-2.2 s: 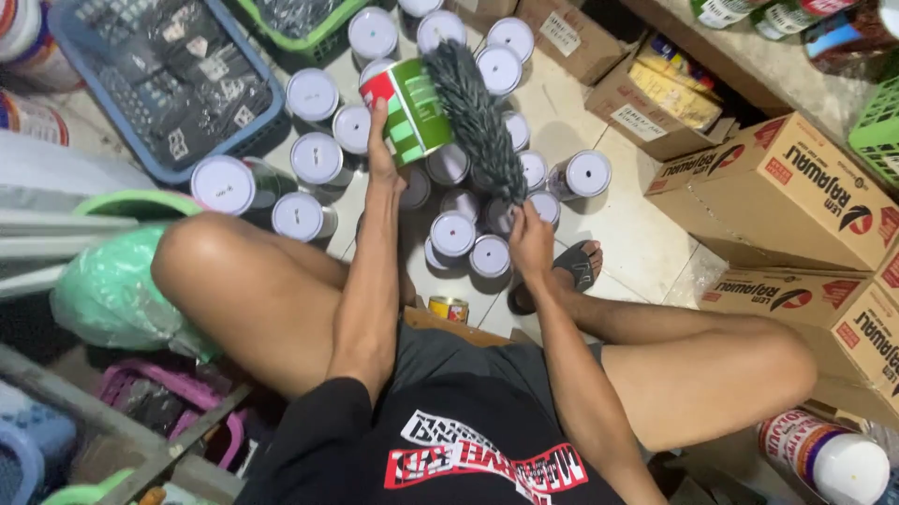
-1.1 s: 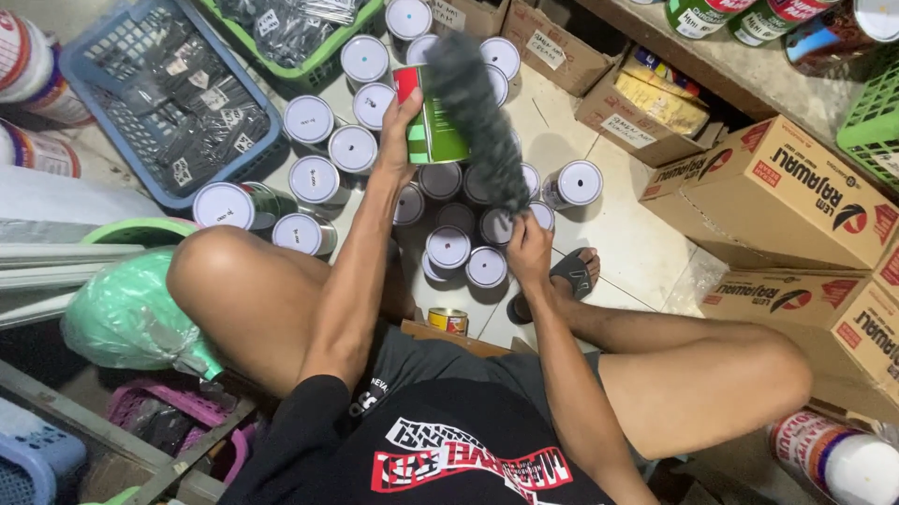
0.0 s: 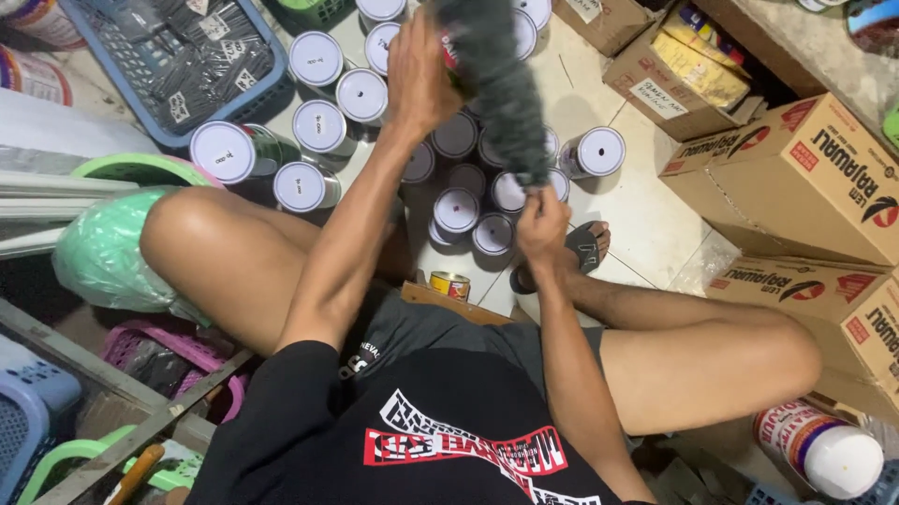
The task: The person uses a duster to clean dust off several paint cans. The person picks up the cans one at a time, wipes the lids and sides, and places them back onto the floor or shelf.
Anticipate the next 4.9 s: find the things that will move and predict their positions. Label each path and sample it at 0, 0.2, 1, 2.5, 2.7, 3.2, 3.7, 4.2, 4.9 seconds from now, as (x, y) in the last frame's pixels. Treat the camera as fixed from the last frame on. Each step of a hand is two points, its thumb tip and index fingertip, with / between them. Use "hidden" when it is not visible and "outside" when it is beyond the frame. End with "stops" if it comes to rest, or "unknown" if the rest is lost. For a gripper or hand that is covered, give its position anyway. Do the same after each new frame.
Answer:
gray fluffy duster: (499, 77) (502, 83) (527, 94) (543, 95) (569, 83) (480, 100) (574, 83) (487, 88) (468, 159)
green and red Nippon paint can: (449, 56) (450, 63) (465, 75) (433, 74) (442, 74) (436, 71) (430, 68) (442, 105) (503, 84)
left hand: (456, 84)/(440, 8) (479, 98)/(443, 48) (485, 109)/(442, 39) (467, 98)/(399, 32) (472, 103)/(407, 29) (466, 100)/(447, 65) (463, 99)/(396, 25) (404, 78)/(428, 74) (502, 72)/(453, 34)
right hand: (536, 194)/(524, 197) (538, 188)/(528, 197) (536, 196)/(528, 209) (609, 170)/(594, 183) (611, 150)/(616, 158) (582, 192)/(577, 190) (610, 166)/(611, 175) (562, 195)/(554, 189) (559, 142)/(567, 101)

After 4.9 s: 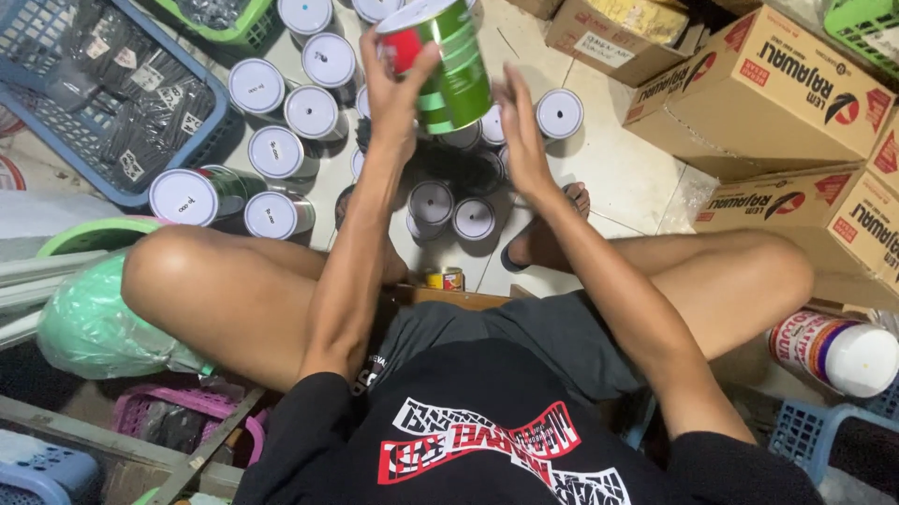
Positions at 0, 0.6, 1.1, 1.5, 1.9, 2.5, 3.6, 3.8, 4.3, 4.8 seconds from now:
green and red Nippon paint can: (440, 66) (514, 92) (603, 88) (742, 3) outside outside outside stops
left hand: (432, 53)/(380, 28) (499, 56)/(530, 62) (676, 21)/(663, 18) outside outside outside (683, 43)/outside (600, 60)/(602, 29) (314, 102)/(300, 83) (309, 162)/(233, 140)
right hand: (507, 109)/(507, 68) (586, 66)/(538, 66) (761, 50)/(717, 36) outside outside outside outside outside (438, 88)/(432, 82) (414, 132)/(412, 110)

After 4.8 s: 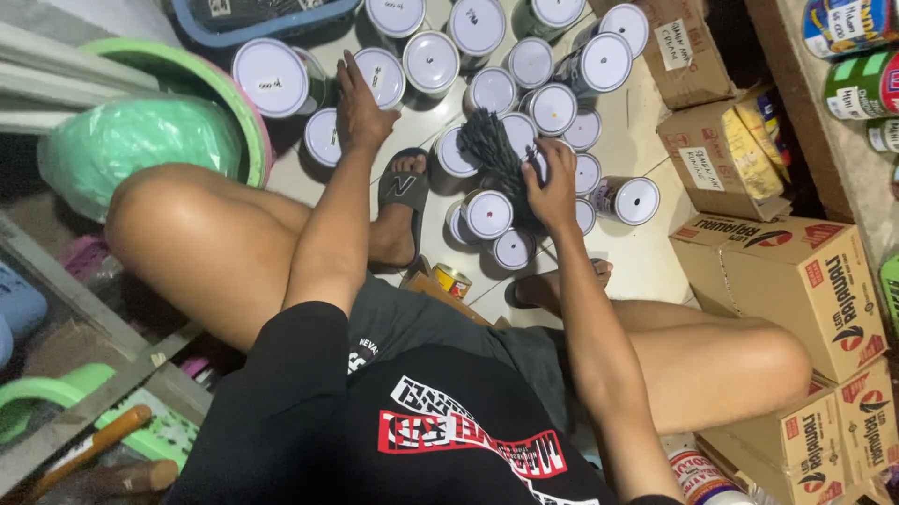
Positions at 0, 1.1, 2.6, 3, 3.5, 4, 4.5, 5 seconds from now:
gray fluffy duster: (497, 161) (497, 161) (629, 159) (675, 151) (659, 132) (549, 161) (600, 148) (661, 125)
green and red Nippon paint can: (377, 80) (638, 165) (559, 91) (568, 94) (545, 81) (554, 74) (555, 83) (549, 88)
left hand: (400, 115)/(344, 52) (672, 168)/(683, 106) (555, 65)/(585, 81) (558, 60)/(580, 59) (520, 42)/(560, 51) (533, 39)/(559, 39) (549, 43)/(573, 59) (547, 48)/(565, 63)
right hand: (527, 163)/(535, 140) (663, 214)/(638, 172) (641, 292)/(633, 287) (663, 274)/(651, 270) (659, 266)/(656, 264) (623, 266)/(623, 273) (648, 260)/(644, 269) (672, 253)/(665, 263)

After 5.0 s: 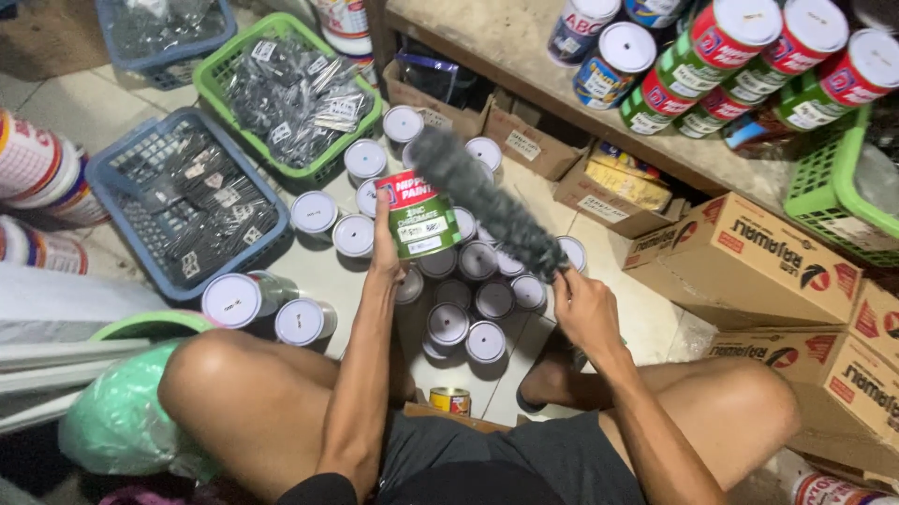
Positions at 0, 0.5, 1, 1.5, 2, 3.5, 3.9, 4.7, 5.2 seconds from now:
gray fluffy duster: (485, 201) (489, 188) (481, 210) (474, 214) (464, 223) (448, 218) (448, 219) (459, 213) (468, 203)
left hand: (383, 193)/(412, 194) (371, 179)/(406, 186) (392, 192)/(422, 203) (394, 195)/(420, 204) (389, 192)/(414, 198) (395, 202)/(407, 200) (392, 195)/(409, 199) (382, 189)/(405, 193) (381, 186)/(410, 184)
right hand: (558, 280)/(563, 290) (557, 271)/(560, 283) (560, 283)/(564, 295) (555, 281)/(558, 298) (548, 281)/(556, 293) (523, 287)/(529, 299) (518, 291)/(519, 305) (536, 289)/(533, 299) (541, 286)/(539, 297)

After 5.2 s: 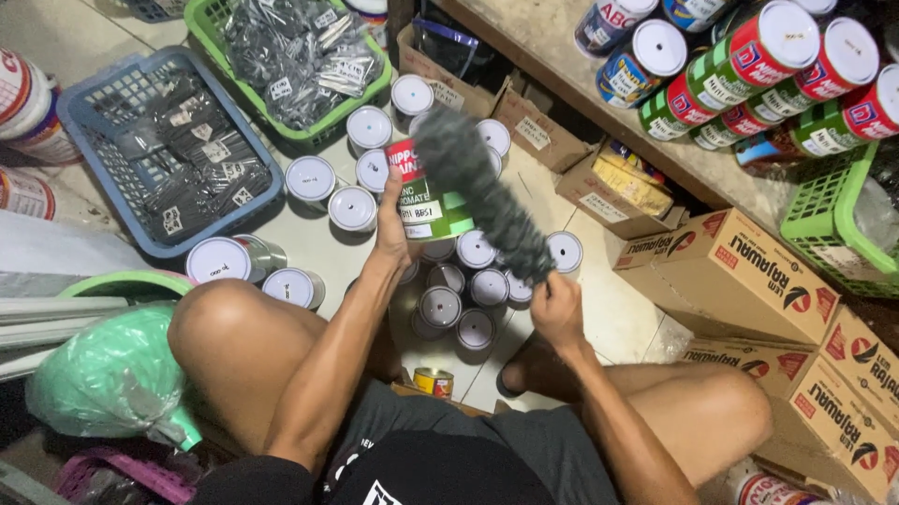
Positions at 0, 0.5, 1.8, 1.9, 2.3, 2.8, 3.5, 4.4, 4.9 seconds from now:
gray fluffy duster: (482, 194) (502, 174) (499, 176) (510, 182) (503, 177) (519, 180) (512, 169) (502, 186) (478, 205)
green and red Nippon paint can: (428, 188) (425, 183) (442, 175) (442, 173) (440, 176) (430, 165) (424, 172) (429, 181) (425, 183)
left hand: (396, 168)/(423, 167) (385, 166)/(417, 164) (402, 159)/(430, 152) (391, 154)/(431, 144) (392, 148)/(432, 142) (375, 153)/(418, 137) (372, 156)/(419, 139) (379, 159)/(433, 158) (368, 161)/(435, 143)
right hand: (545, 284)/(542, 294) (550, 274)/(545, 282) (544, 283)/(537, 294) (550, 273)/(543, 281) (547, 282)/(540, 296) (565, 283)/(558, 296) (561, 273)/(558, 287) (569, 284)/(567, 299) (556, 293)/(552, 306)

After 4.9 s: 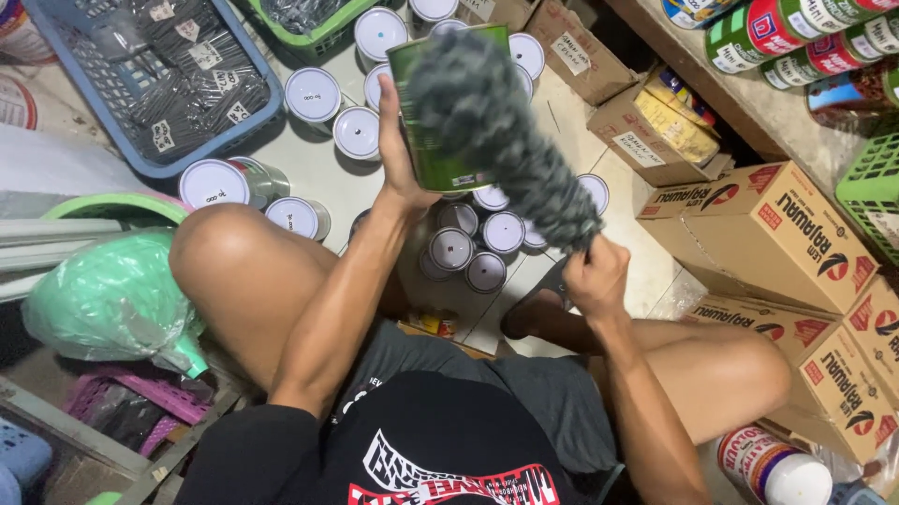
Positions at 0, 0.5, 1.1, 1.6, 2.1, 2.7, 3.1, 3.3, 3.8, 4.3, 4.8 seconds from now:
gray fluffy duster: (503, 140) (549, 97) (586, 93) (549, 119) (562, 126) (536, 134) (512, 186) (584, 153) (562, 147) (529, 157) (507, 173)
green and red Nippon paint can: (447, 112) (473, 129) (487, 135) (486, 126) (497, 146) (493, 116) (480, 116) (488, 132) (487, 137) (485, 132) (491, 125)
left hand: (379, 80)/(462, 61) (416, 90)/(483, 85) (433, 98)/(500, 93) (458, 132)/(441, 64) (501, 177)/(469, 91) (517, 168)/(461, 58) (462, 192)/(435, 149) (501, 172)/(461, 82) (508, 179)/(470, 91) (491, 176)/(460, 85) (492, 183)/(457, 112)
right hand: (579, 247)/(572, 261) (650, 207)/(642, 218) (614, 220)/(608, 234) (530, 255)/(522, 278) (524, 235)/(532, 263) (524, 244)/(523, 266) (582, 302)/(582, 314) (610, 271)/(598, 282) (569, 274)/(565, 281) (554, 279)/(547, 287) (549, 286)/(552, 295)

